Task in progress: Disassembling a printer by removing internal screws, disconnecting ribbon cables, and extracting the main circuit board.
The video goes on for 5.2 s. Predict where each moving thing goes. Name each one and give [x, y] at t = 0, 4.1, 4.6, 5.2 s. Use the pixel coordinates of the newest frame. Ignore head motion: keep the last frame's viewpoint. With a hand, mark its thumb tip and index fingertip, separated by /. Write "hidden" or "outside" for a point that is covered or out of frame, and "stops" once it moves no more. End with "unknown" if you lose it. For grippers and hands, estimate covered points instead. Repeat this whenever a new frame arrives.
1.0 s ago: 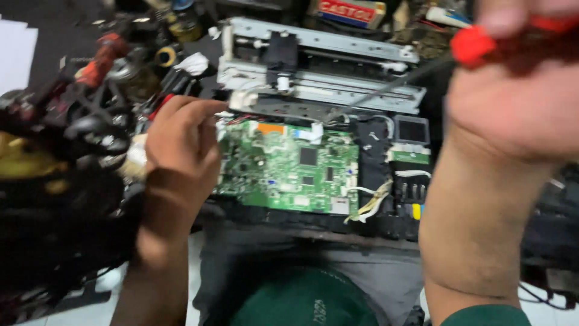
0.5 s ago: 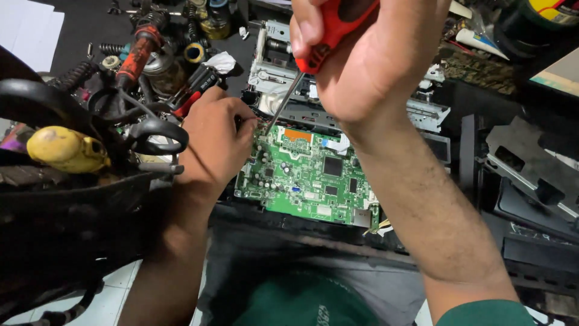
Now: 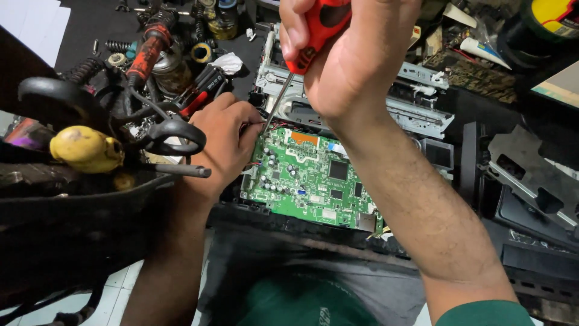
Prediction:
red-handled screwdriver: [308, 50] [338, 44] [367, 40] outside
left hand: [257, 123]/[256, 124] [256, 135]/[255, 125] [268, 131]/[264, 124] [400, 159]/[407, 162]
right hand: outside/[308, 19] outside/[352, 11] [422, 8]/[357, 28] [437, 106]/[405, 106]

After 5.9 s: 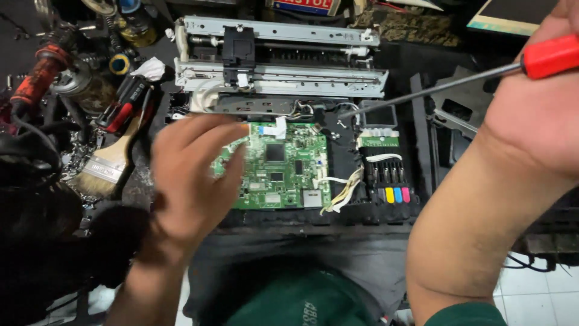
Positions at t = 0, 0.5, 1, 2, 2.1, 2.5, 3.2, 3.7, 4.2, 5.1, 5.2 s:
red-handled screwdriver: [541, 60] [156, 94] [21, 118] [39, 96] [52, 88] [65, 150] [58, 102] [22, 116] outside [41, 122] outside
left hand: [244, 139]/[249, 134] [165, 202]/[171, 192] [183, 194]/[188, 189] [183, 192]/[196, 187] [186, 190]/[195, 191] [187, 190]/[190, 192] [204, 187]/[188, 186] [176, 195]/[184, 185] [173, 195]/[186, 180] [173, 199]/[192, 181] [173, 201]/[191, 181]
right hand: [378, 57]/[323, 75] [120, 57]/[123, 110] outside/[56, 133] outside/[38, 74] outside/[43, 63] [29, 146]/[86, 119] outside/[35, 100] [36, 70]/outside outside outside outside

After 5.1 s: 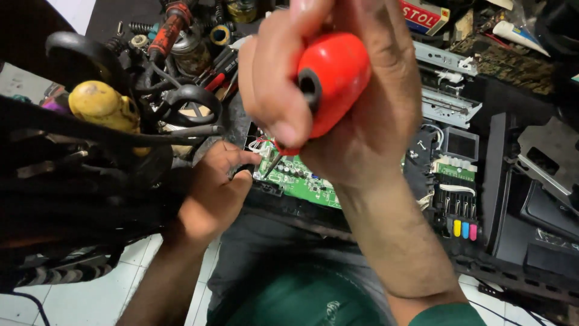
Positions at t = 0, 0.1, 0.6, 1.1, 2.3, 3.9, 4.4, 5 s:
red-handled screwdriver: [326, 86] [321, 75] [292, 84] [291, 62] [290, 89] hidden [497, 76] [505, 245]
left hand: [242, 174]/[260, 161] [242, 175]/[260, 161] [242, 178]/[258, 161] [241, 176]/[259, 159] [241, 177]/[261, 161] [260, 176]/[260, 158] [308, 184]/[299, 162] [389, 205]/[375, 195]
right hand: [315, 61]/[245, 30] [293, 91]/[253, 34] [388, 16]/[233, 30] [299, 79]/[285, 95] [337, 18]/[240, 42] unknown

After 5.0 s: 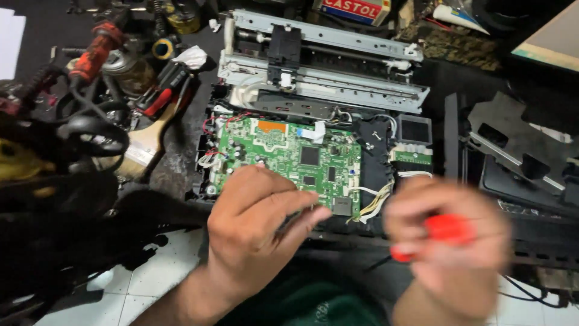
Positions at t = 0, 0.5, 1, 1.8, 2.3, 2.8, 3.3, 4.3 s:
red-handled screwdriver: [439, 234] [389, 236] [388, 220] [435, 240] [439, 245] [433, 245] [447, 241] [412, 253]
left hand: [330, 208]/[315, 200] [349, 225]/[344, 220] [353, 203]/[356, 196] [203, 252]/[209, 244] [204, 241]/[208, 236] [207, 243]/[209, 237] [206, 245]/[196, 234] [166, 213]/[143, 193]
right hand: [416, 248]/[399, 214] [354, 235]/[337, 214] [350, 215]/[345, 207] [402, 229]/[395, 213] [407, 232]/[399, 213] [401, 238]/[389, 217] [413, 224]/[415, 189] [377, 245]/[379, 197]

